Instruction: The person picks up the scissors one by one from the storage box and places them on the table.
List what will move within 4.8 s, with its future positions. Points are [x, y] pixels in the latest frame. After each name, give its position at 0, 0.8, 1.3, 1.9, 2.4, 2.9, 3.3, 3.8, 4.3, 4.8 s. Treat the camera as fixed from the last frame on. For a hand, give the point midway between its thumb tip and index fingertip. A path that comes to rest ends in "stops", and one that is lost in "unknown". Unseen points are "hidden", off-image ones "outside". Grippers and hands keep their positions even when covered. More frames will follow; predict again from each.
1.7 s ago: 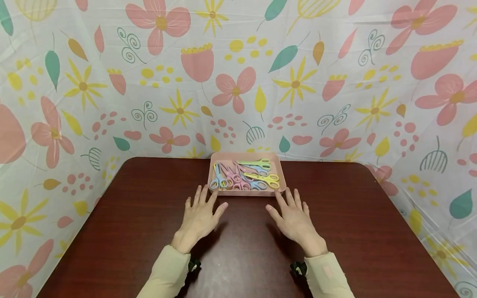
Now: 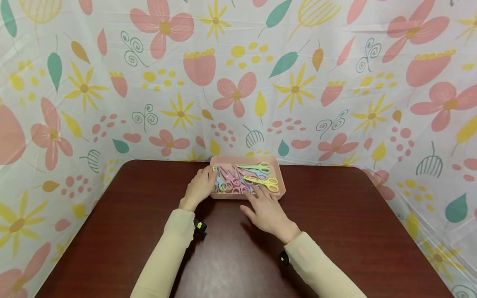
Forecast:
light blue scissors: [219, 181] [219, 181] [219, 181] [219, 181] [217, 180] [217, 180] [217, 180] [219, 178] [225, 173] [239, 178]
right hand: [250, 199] [244, 192] [237, 186] [227, 187] [226, 183] [227, 185] [228, 183] [229, 183] [236, 178] [254, 187]

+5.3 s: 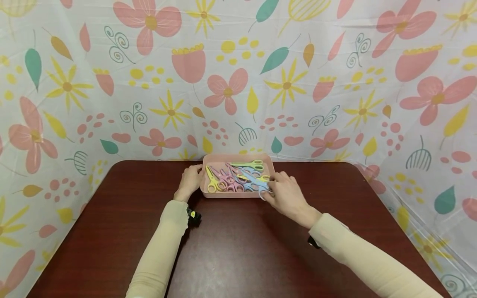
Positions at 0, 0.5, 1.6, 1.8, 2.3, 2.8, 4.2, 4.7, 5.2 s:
light blue scissors: [260, 185] [294, 197] [344, 217] [349, 217] [354, 220] stops
right hand: [274, 193] [311, 207] [360, 228] [365, 230] [371, 231] [370, 233] [340, 206] [304, 189] [281, 178]

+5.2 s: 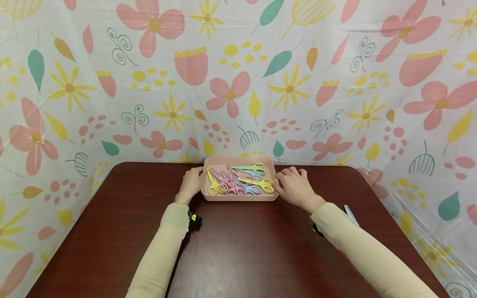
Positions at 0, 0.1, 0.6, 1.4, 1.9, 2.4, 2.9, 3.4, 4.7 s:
yellow scissors: [259, 183] [259, 183] [259, 183] [258, 183] [258, 183] [258, 181] [259, 178] [265, 177] [327, 197]
right hand: [283, 181] [279, 180] [272, 180] [275, 187] [277, 187] [275, 186] [272, 182] [279, 181] [340, 205]

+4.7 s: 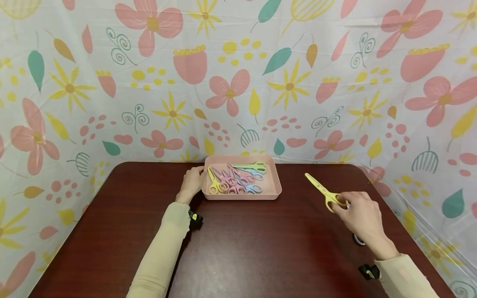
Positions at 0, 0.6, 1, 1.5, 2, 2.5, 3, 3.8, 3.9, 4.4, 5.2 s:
yellow scissors: [328, 195] [340, 216] [341, 225] [343, 227] [340, 228] [327, 224] stops
right hand: [342, 203] [354, 224] [354, 233] [354, 238] [352, 236] [350, 230] [325, 211] [274, 180] [269, 176] [266, 167] [267, 168]

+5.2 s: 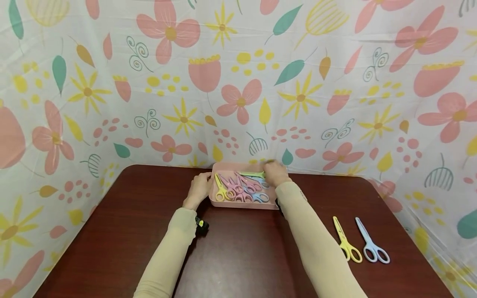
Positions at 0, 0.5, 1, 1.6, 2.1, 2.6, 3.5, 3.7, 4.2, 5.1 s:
light green scissors: [258, 175] [257, 176] [259, 177] [262, 176] [265, 175] [275, 176] [302, 181] [309, 185] [325, 206] [322, 235]
right hand: [274, 176] [274, 177] [275, 181] [275, 180] [279, 178] [292, 180] [318, 187] [326, 194] [341, 219] [337, 248]

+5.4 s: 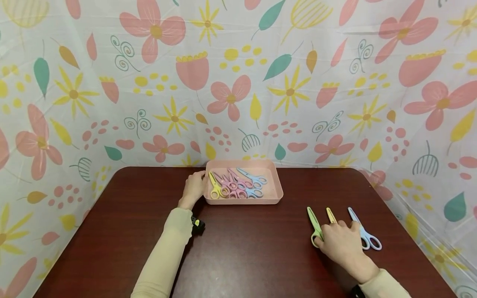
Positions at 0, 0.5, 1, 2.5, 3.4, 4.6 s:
light green scissors: [316, 227] [314, 227] [312, 227] [311, 245] stops
right hand: [331, 240] [328, 239] [325, 240] [287, 210] [267, 184] [267, 182]

